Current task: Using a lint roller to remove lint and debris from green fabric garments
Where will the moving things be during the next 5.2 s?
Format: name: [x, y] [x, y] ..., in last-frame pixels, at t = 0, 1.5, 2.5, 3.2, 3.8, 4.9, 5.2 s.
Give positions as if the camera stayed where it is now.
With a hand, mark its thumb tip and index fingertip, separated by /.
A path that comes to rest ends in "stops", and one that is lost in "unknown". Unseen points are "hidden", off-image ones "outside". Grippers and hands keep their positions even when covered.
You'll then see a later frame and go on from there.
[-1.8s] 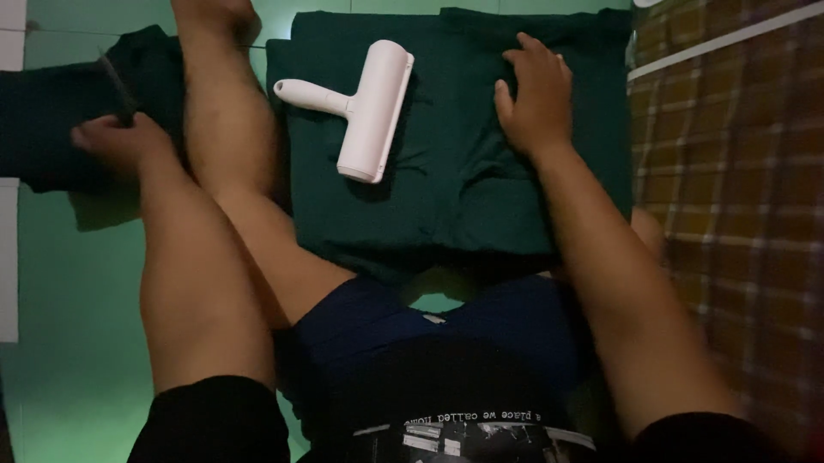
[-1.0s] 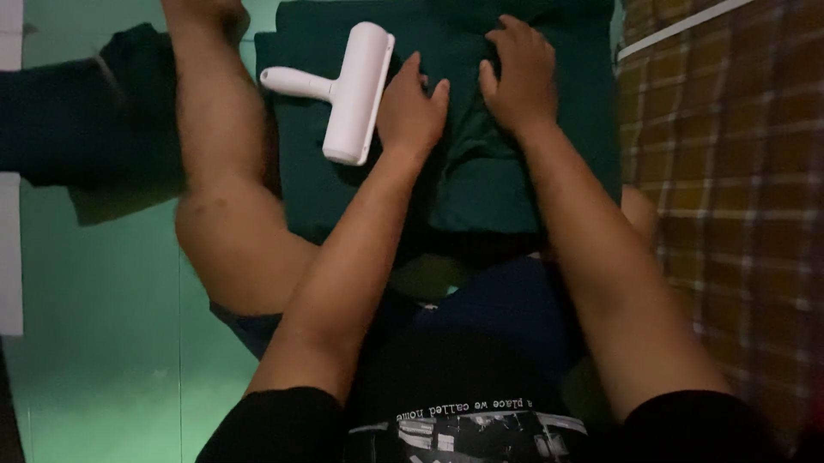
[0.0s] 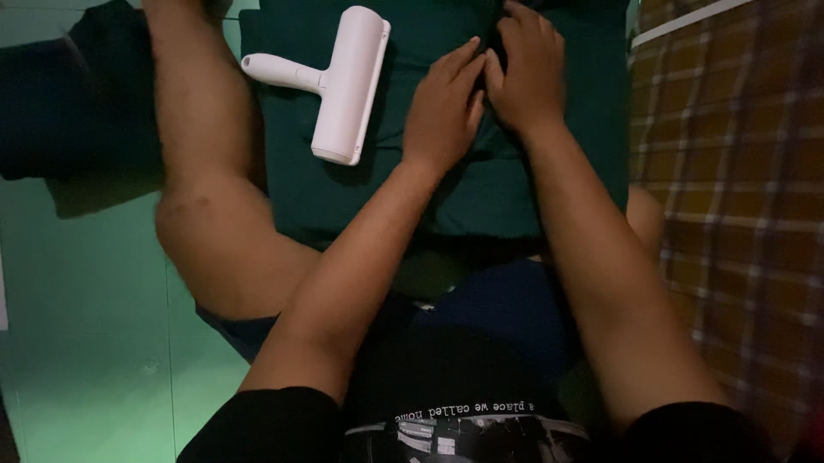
left hand: [479, 93]/[486, 53] [478, 89]/[464, 36] [474, 85]/[440, 33] [477, 77]/[438, 26] [454, 8]/[435, 22] [480, 61]/[484, 54] [482, 66]/[476, 69]

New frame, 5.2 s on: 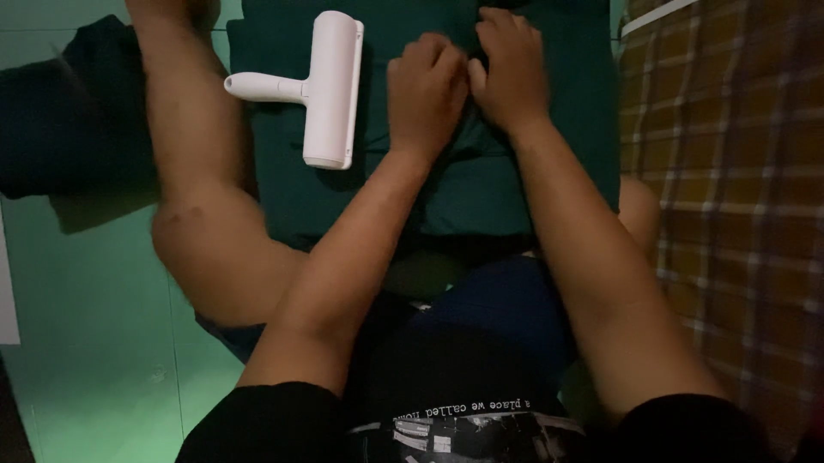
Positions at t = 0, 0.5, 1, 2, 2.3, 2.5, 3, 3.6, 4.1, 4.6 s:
white lint roller: [324, 90] [324, 90] [331, 87] [397, 177] [439, 96] [468, 70] [582, 78] [592, 49] [511, 58] [463, 69]
left hand: [463, 66]/[458, 69] [463, 106]/[444, 46] [356, 131]/[311, 75] [399, 194]/[400, 157] [421, 124]/[394, 62] [440, 126]/[439, 71] [344, 100]/[320, 51] [473, 155]/[470, 116] [484, 181]/[494, 137] [458, 158]/[437, 98]
right hand: [473, 58]/[475, 31] [470, 54]/[466, 28] [453, 94]/[460, 35] [498, 117]/[443, 127] [519, 77]/[492, 85] [532, 42]/[522, 50] [658, 50]/[643, 59] [674, 73]/[635, 71] [617, 56]/[565, 57] [536, 102]/[571, 63]

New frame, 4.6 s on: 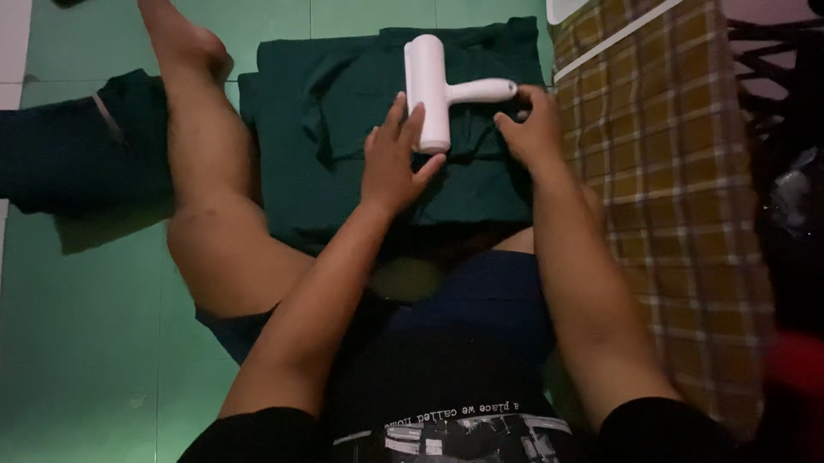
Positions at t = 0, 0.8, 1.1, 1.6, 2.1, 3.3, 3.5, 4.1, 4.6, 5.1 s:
white lint roller: [435, 94] [436, 98] [440, 93] [485, 93] [473, 84] [464, 114] [463, 113] [499, 102] [503, 91] [457, 109]
left hand: [437, 154]/[417, 104] [435, 160]/[412, 111] [423, 161]/[408, 112] [419, 160]/[418, 116] [445, 111]/[443, 77] [434, 107]/[427, 69] [433, 106]/[427, 68] [432, 107]/[425, 69] [419, 107]/[403, 63] [301, 83]/[290, 83]
right hand: [495, 114]/[517, 85] [471, 118]/[475, 82] [477, 86]/[488, 74] [537, 68]/[539, 66] [540, 60]/[532, 65] [536, 94]/[536, 91] [530, 90]/[531, 94] [535, 74]/[533, 81] [557, 69]/[546, 78] [496, 83]/[490, 87]

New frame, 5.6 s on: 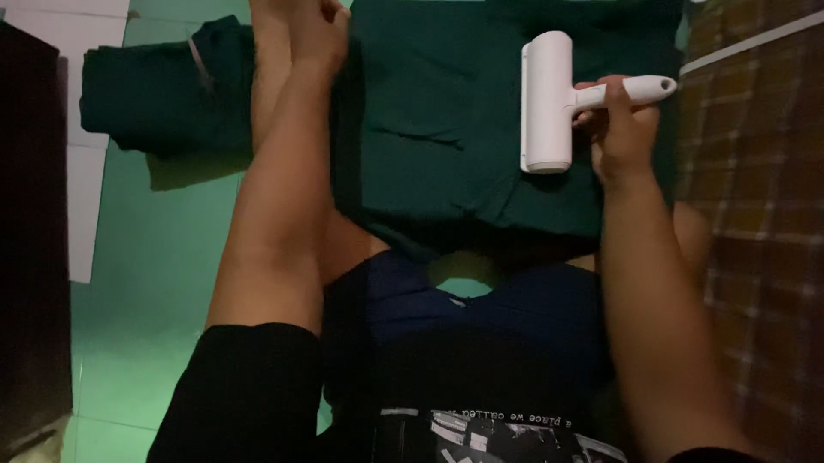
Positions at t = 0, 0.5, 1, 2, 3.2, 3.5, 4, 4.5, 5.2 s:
white lint roller: [556, 102] [556, 98] [557, 99] [556, 96] [555, 98] [554, 98] [536, 81] [393, 93] [423, 73]
left hand: [348, 15]/[347, 14] [382, 155]/[368, 150] [381, 140]/[369, 135] [407, 135]/[407, 91] [364, 80]/[354, 51] [457, 140]/[471, 91] [432, 129]/[429, 141] [419, 118]/[428, 126] [370, 51]/[368, 50]
right hand: [612, 81]/[603, 85] [611, 78]/[603, 86] [614, 77]/[605, 86] [616, 76]/[601, 85] [613, 81]/[601, 85] [608, 74]/[599, 78] [587, 72]/[593, 75] [411, 191]/[409, 163] [536, 84]/[535, 76]

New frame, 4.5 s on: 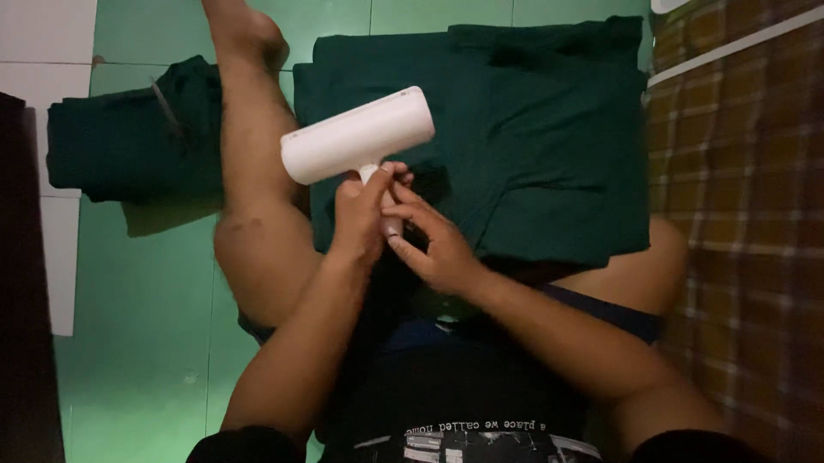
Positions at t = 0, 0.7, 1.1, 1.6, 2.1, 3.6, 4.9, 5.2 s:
white lint roller: [360, 141] [390, 119] [426, 101] [328, 102] [410, 88] [392, 128] [419, 141] [414, 134]
left hand: [389, 163]/[400, 167] [334, 104]/[332, 100] [351, 43]/[373, 73] [222, 60]/[263, 82] [318, 38]/[360, 62] [268, 117]/[324, 111] [344, 114]/[369, 117] [332, 94]/[354, 115]
right hand: [386, 238]/[382, 210] [503, 119]/[502, 111] [499, 124]/[499, 117] [502, 123]/[501, 118] [498, 121]/[498, 116] [488, 139]/[489, 122] [805, 210]/outside [508, 135]/[524, 95]

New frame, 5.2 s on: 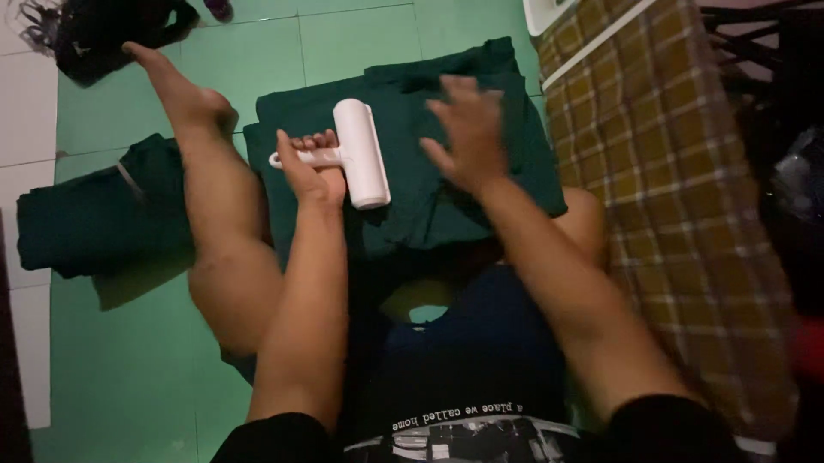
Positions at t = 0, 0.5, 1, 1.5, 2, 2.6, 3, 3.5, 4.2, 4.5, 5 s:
white lint roller: [354, 154] [332, 153] [359, 142] [323, 134] [288, 149] [334, 124] [314, 129] [278, 164] [304, 169] [285, 152] [311, 151]
left hand: [277, 132]/[299, 147] [257, 124]/[277, 142] [284, 112]/[308, 133] [232, 118]/[265, 133] [202, 134]/[234, 151] [253, 99]/[283, 117] [228, 122]/[262, 126] [191, 141]/[225, 156] [220, 160]/[252, 161] [196, 136]/[229, 158] [232, 127]/[265, 147]
right hand: [430, 138]/[433, 104] [395, 147]/[401, 114] [398, 148]/[403, 115] [399, 149]/[404, 116] stops

